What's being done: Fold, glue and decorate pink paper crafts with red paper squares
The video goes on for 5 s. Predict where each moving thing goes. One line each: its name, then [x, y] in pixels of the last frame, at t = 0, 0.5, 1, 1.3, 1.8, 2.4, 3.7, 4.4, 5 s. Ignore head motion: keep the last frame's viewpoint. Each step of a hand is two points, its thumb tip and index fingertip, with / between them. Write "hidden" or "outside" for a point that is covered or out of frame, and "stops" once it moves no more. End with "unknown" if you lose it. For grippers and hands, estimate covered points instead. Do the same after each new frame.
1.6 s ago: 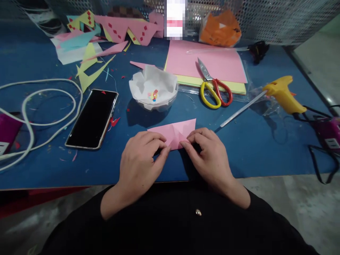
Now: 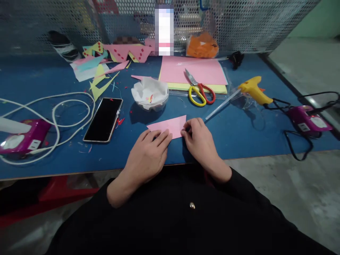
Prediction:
folded pink paper: [169, 127] [169, 127] [168, 131] [171, 130] [171, 130] [168, 80] [168, 81] [131, 60] [148, 75]
scissors with red and yellow handles: [198, 88] [198, 88] [198, 88] [198, 88] [192, 90] [221, 57] [197, 79] [195, 93] [188, 104]
left hand: [167, 148]/[173, 136] [170, 155]/[173, 137] [159, 158]/[162, 143] [167, 130]/[162, 116] [167, 132]/[163, 127] [162, 74]/[156, 88] [170, 92]/[165, 94] [139, 71]/[138, 74] [153, 85]/[150, 86]
right hand: [186, 131]/[184, 129] [172, 157]/[171, 135] [177, 160]/[180, 137] [185, 136]/[183, 124] [192, 94]/[197, 89] [196, 62]/[199, 59] [175, 90]/[184, 81] [188, 105]/[180, 99] [183, 113]/[178, 114]

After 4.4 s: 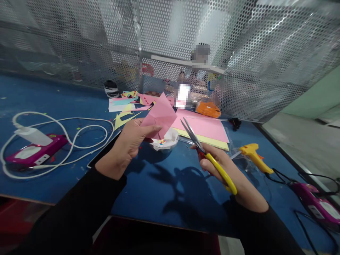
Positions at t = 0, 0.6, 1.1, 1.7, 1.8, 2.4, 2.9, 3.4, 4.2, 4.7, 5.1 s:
folded pink paper: [160, 117] [170, 128] [171, 130] stops
scissors with red and yellow handles: [205, 152] [198, 161] [197, 162] stops
left hand: [164, 126]/[161, 125] [171, 137]/[168, 135] [172, 138]/[169, 137] [173, 138]/[171, 136] [173, 138]/[172, 135] [173, 138]/[170, 135] [170, 131]/[170, 134] [171, 131]/[170, 133] [173, 135]/[171, 136] stops
right hand: [198, 162]/[190, 150] [193, 170]/[186, 164] [192, 170]/[186, 165] [191, 169]/[186, 164] [191, 169]/[186, 164] [188, 169]/[185, 163] [186, 169]/[185, 162] [186, 170]/[185, 164] [190, 174]/[183, 161] [188, 171]/[183, 162] [188, 171]/[183, 162]

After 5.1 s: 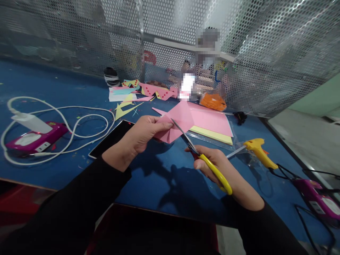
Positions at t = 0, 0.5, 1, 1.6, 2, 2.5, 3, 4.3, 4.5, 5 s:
folded pink paper: [175, 121] [176, 121] [176, 121] [176, 123] [176, 123] [174, 121] [159, 107] [171, 170] [175, 167] [172, 165]
scissors with red and yellow handles: [199, 154] [200, 154] [200, 154] [200, 154] [200, 154] [199, 153] [214, 133] [206, 123] stops
left hand: [175, 124]/[174, 127] [175, 124]/[174, 128] [175, 124]/[174, 128] [177, 126]/[175, 128] [177, 126]/[175, 127] [174, 123]/[174, 125] [159, 108]/[158, 109] [161, 171]/[163, 154] [169, 184]/[176, 172] [168, 186]/[171, 177]
right hand: [191, 163]/[185, 155] [192, 162]/[186, 155] [197, 165]/[186, 155] [196, 162]/[186, 155] [194, 161]/[186, 155] [200, 170]/[188, 156] [202, 130]/[208, 129] [192, 183]/[190, 171] [190, 181]/[187, 173] [182, 176]/[179, 175]

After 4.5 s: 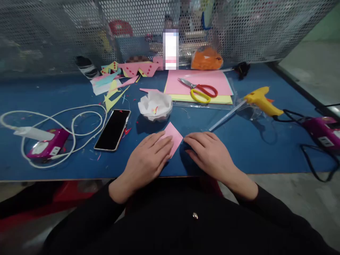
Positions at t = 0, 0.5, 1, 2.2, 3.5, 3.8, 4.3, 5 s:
left hand: [168, 155]/[173, 143] [167, 157]/[170, 149] [165, 140]/[167, 141] [168, 138]/[167, 141] [174, 152]/[173, 140] stops
right hand: [187, 149]/[183, 142] [178, 146]/[177, 146] [180, 144]/[176, 143] [179, 137]/[180, 141] [184, 133]/[186, 135] [183, 147]/[182, 139] [173, 162]/[174, 141] [170, 164]/[173, 139]

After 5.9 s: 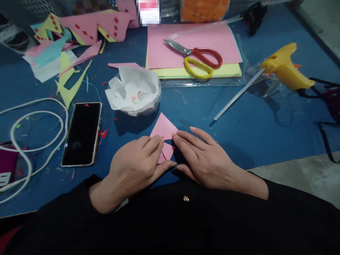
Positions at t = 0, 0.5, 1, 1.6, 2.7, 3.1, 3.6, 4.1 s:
folded pink paper: [163, 136] [162, 137] [168, 139] [177, 145] [171, 140] [170, 138] stops
left hand: [174, 160]/[165, 142] [169, 155]/[165, 147] [175, 158]/[168, 152] [167, 150]/[172, 146] [163, 153]/[165, 151] [163, 148]/[160, 151] [163, 146]/[160, 150] [159, 149]/[159, 149]
right hand: [176, 164]/[173, 140] [180, 139]/[172, 134] [188, 140]/[180, 132] [189, 157]/[184, 151] [182, 141]/[174, 145] [179, 139]/[174, 143] [174, 140]/[174, 142] [174, 140]/[175, 141]

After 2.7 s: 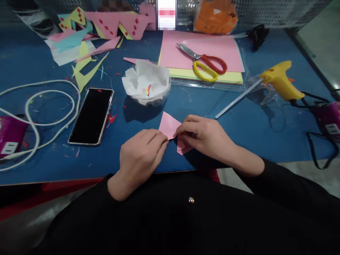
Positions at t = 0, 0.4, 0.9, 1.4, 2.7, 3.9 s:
left hand: [166, 141]/[168, 140] [166, 136]/[163, 139] [166, 135]/[163, 138] [162, 137]/[162, 138] [165, 139]/[172, 134] [159, 155]/[166, 143]
right hand: [184, 133]/[176, 136] [181, 131]/[176, 134] [176, 132]/[176, 134] [176, 132]/[177, 134] [175, 132]/[178, 134] [177, 161]/[174, 135]

